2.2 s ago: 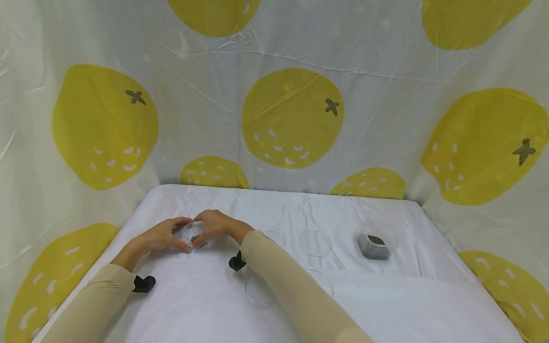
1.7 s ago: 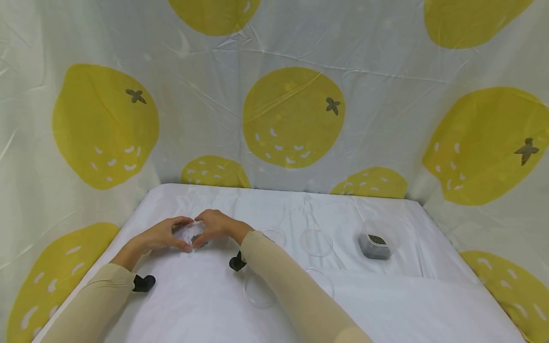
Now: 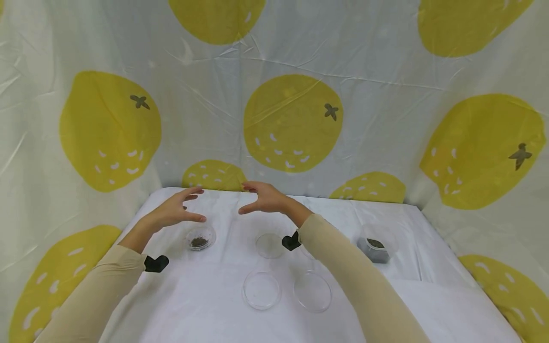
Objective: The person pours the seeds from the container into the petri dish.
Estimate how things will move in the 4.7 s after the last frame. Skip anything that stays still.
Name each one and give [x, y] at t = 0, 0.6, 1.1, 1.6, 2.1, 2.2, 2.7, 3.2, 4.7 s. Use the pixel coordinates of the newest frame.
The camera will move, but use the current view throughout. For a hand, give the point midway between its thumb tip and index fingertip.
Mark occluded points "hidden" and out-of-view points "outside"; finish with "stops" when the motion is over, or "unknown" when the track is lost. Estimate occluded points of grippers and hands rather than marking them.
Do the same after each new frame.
left hand: [209, 203] [223, 204] [237, 207] [249, 218] [263, 231] [266, 232] [268, 238] [270, 244] [271, 244]
right hand: [244, 198] [263, 194] [279, 192] [303, 197] [332, 203] [338, 205] [364, 213] [384, 218] [387, 247]

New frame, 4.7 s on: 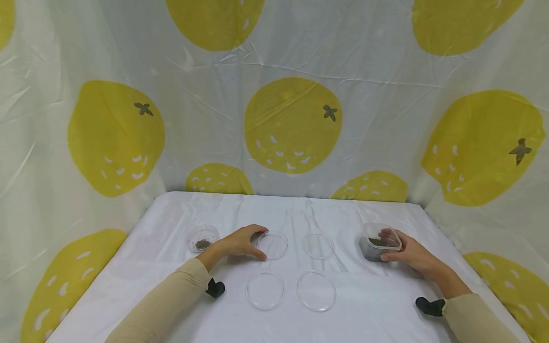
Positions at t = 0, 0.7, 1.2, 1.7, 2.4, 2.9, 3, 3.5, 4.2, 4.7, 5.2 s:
clear plastic seed container: [379, 242] [377, 239] [371, 228] [358, 222] [335, 218] [321, 217] [319, 217] [306, 217] [296, 219] [289, 222] [287, 223]
right hand: [389, 246] [387, 241] [380, 229] [367, 223] [343, 219] [330, 217] [328, 216] [316, 218] [304, 221] [299, 223] [296, 222]

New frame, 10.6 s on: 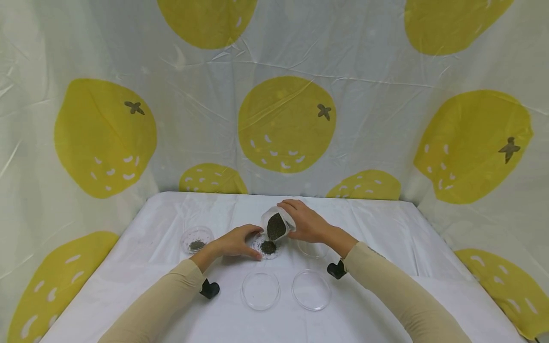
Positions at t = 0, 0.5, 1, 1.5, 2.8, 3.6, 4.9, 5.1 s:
clear plastic seed container: [278, 224] [282, 216] [284, 214] [289, 210] [336, 212] [366, 232] [371, 240] [369, 239]
right hand: [287, 221] [292, 216] [294, 213] [296, 211] [345, 212] [376, 232] [382, 238] [385, 234]

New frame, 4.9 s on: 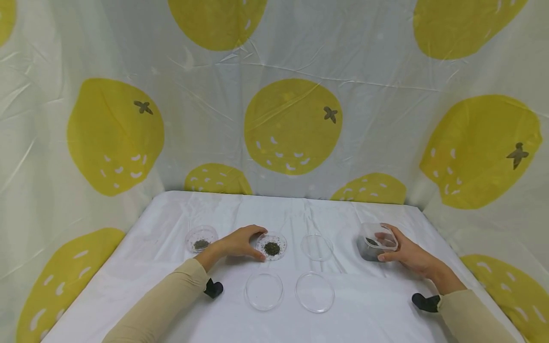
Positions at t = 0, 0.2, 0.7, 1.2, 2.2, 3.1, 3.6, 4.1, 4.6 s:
right hand: [387, 242] [390, 237] [393, 221] [384, 207] [342, 211] [329, 237] [328, 247] stops

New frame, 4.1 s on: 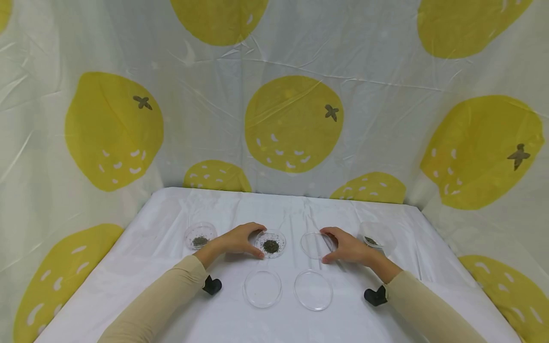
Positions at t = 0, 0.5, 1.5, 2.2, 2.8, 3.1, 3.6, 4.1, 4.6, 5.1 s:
clear petri dish lid: [316, 245] [315, 244] [305, 245] [298, 239] [293, 235] [289, 233] [283, 230] [280, 229] [275, 230] [272, 238]
right hand: [327, 246] [326, 243] [314, 241] [306, 234] [301, 230] [297, 229] [290, 227] [287, 227] [281, 230] [277, 236]

